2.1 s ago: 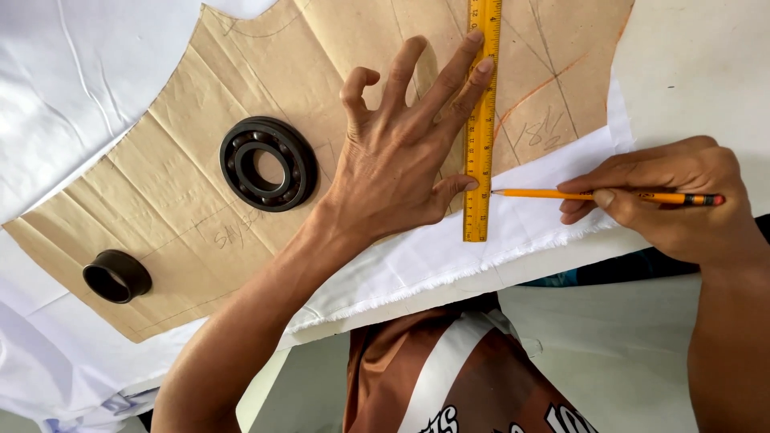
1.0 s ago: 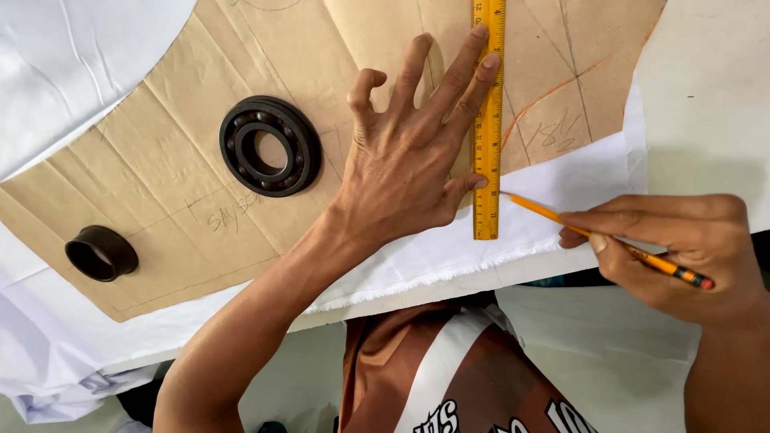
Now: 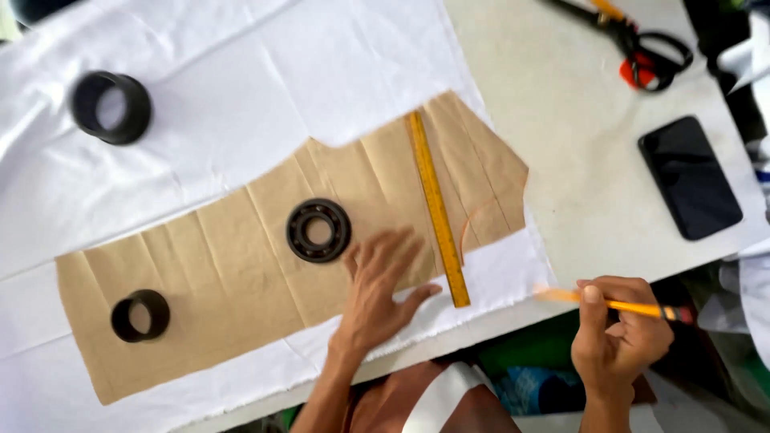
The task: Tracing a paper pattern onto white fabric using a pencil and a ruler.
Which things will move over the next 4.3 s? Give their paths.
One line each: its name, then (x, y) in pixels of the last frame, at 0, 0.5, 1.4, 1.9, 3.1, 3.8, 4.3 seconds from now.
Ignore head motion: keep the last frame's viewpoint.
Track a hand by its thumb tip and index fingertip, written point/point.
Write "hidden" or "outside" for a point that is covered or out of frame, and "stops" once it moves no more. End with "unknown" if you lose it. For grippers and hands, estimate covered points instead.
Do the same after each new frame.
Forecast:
yellow ruler: (438, 209) (432, 208) (368, 169) (372, 168) (386, 145) stops
yellow pencil with red eraser: (616, 304) (472, 267) (522, 125) (594, 99) (556, 100) (561, 109) (562, 110)
left hand: (439, 289)/(424, 239) (396, 375)/(397, 349) (388, 355)/(388, 330) (437, 205)/(402, 170) (472, 155)/(423, 124) (468, 148)/(423, 121) (465, 147)/(421, 121)
right hand: (596, 284)/(579, 291) (448, 283)/(473, 291) (493, 140)/(499, 129) (589, 84)/(553, 110) (553, 85)/(534, 95) (558, 98)/(541, 110) (555, 105)/(543, 112)

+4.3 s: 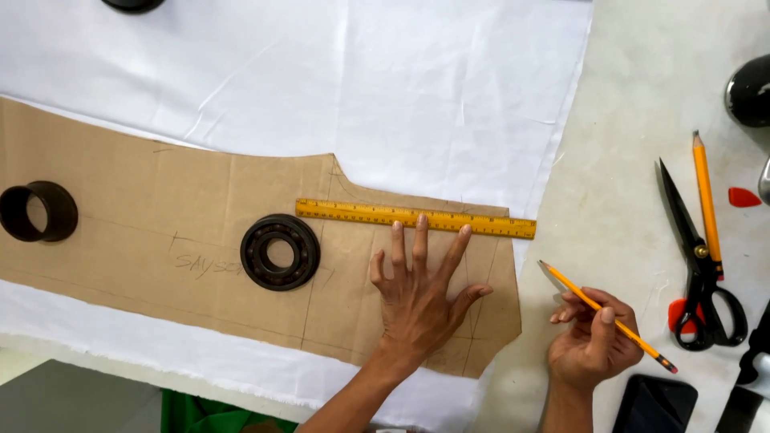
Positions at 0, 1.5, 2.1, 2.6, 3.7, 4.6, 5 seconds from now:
yellow pencil with red eraser: (605, 315) (511, 158) (483, 149) (475, 151) (555, 162) (445, 143) (432, 137)
left hand: (490, 286)/(466, 229) (487, 284)/(465, 227) (494, 289)/(464, 226) (490, 285)/(466, 226) (482, 277)/(463, 226) (481, 277)/(464, 225) (476, 278)/(461, 227)
right hand: (603, 306)/(586, 296) (491, 158)/(497, 171) (460, 158)/(467, 166) (452, 162)/(459, 171) (530, 173)/(539, 184) (425, 158)/(430, 167) (410, 149)/(417, 160)

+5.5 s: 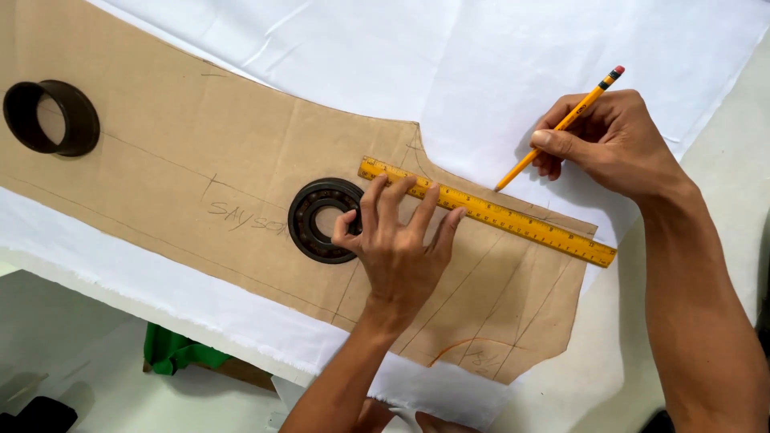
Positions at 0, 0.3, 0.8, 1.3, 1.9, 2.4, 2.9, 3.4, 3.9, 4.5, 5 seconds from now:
yellow ruler: (485, 212) (483, 212) (484, 210) (483, 208) (484, 208) (481, 209) (478, 209) (474, 211) (465, 216) stops
yellow pencil with red eraser: (559, 129) (554, 130) (550, 132) (528, 121) (509, 114) stops
left hand: (459, 200)/(436, 194) (457, 203)/(438, 196) (456, 198)/(439, 194) (456, 199)/(440, 193) (457, 199)/(438, 192) (455, 199)/(438, 191) (453, 199)/(438, 192) (451, 199)/(437, 193) (444, 201)/(436, 193) (444, 202)/(419, 185) (446, 198)/(421, 184)
right hand: (530, 139)/(534, 150) (525, 143)/(528, 150) (520, 144)/(524, 154) (498, 136)/(504, 145) (482, 128)/(489, 140) (475, 126)/(480, 134) stops

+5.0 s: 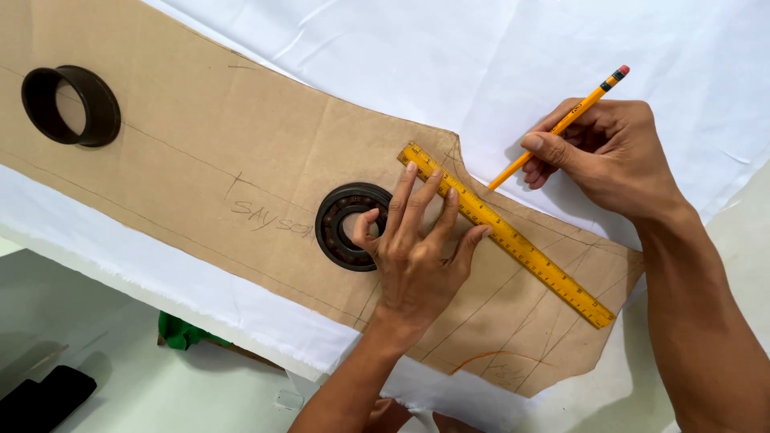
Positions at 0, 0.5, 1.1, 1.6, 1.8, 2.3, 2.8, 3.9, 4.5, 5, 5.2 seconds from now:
yellow ruler: (504, 235) (504, 233) (503, 235) (496, 236) (492, 238) (484, 239) (479, 241) (468, 244) (455, 243) (446, 243) (448, 245)
left hand: (487, 217)/(460, 199) (487, 218)/(460, 199) (486, 219)/(459, 198) (481, 218)/(460, 203) (477, 219)/(457, 204) (473, 220)/(454, 202) (464, 221)/(452, 204) (456, 227)/(451, 199) (444, 225)/(445, 204) stops
right hand: (523, 139)/(524, 149) (515, 132)/(518, 141) (518, 131)/(520, 146) (514, 127)/(520, 141) (512, 127)/(519, 138) (512, 125)/(518, 136) (518, 126)/(521, 137) (522, 129)/(523, 139) (521, 125)/(523, 136) (526, 120)/(526, 130) (530, 118)/(528, 131)

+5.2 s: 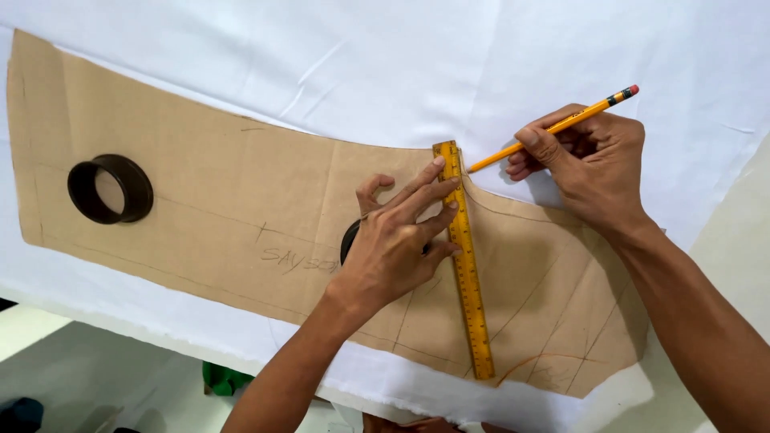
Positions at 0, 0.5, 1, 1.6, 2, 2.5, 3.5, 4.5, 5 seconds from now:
yellow ruler: (464, 259) (458, 262) (454, 264) (455, 262) (446, 262) (435, 261) (435, 266) (497, 302) outside
yellow pencil with red eraser: (552, 130) (551, 129) (553, 134) (553, 138) (555, 137) (556, 130) (758, 215) (511, 357) outside
left hand: (454, 242)/(454, 222) (449, 242)/(449, 218) (446, 243)/(443, 221) (455, 220)/(441, 183) (447, 221)/(439, 190) (441, 225)/(440, 179) (438, 224)/(440, 169) unknown
right hand: (520, 129)/(521, 140) (520, 127)/(521, 136) (522, 128)/(522, 136) (524, 131)/(521, 140) (525, 127)/(522, 140) (526, 121)/(524, 135) outside (487, 366)/(495, 370) outside

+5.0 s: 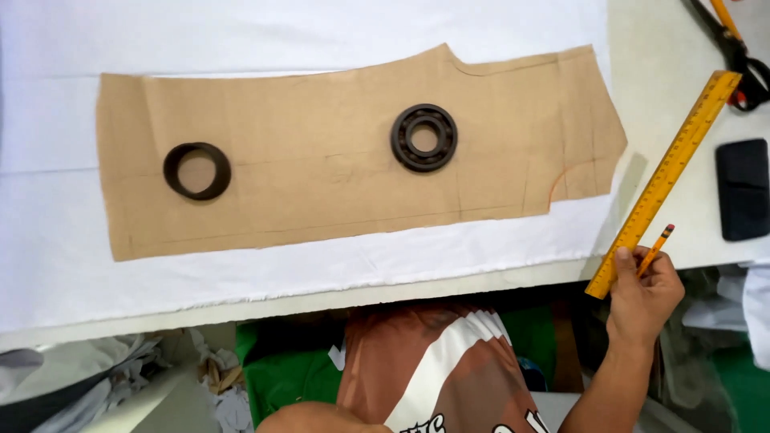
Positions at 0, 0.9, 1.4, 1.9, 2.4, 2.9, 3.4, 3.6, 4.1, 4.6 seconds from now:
yellow ruler: (659, 189) (735, 171) (661, 152) (649, 149) (649, 149) (649, 149) (649, 149) (649, 149) (649, 149) (644, 153)
yellow pencil with red eraser: (654, 250) (738, 236) (712, 221) (650, 133) (652, 138) (336, 350) (332, 242) (421, 181) (647, 195) (691, 230)
brown paper pattern: (361, 154) (361, 154) (361, 154) (368, 158) (374, 164) (347, 163) (347, 163) (348, 162) (353, 163) (362, 160)
right hand: (622, 247)/(628, 258) (709, 238)/(706, 240) (690, 214)/(685, 208) (625, 149)/(631, 155) (615, 145)/(625, 154) (347, 357)/(343, 332) (355, 258)/(363, 245) (402, 219)/(436, 187) (634, 203)/(637, 206) (677, 217)/(675, 233)

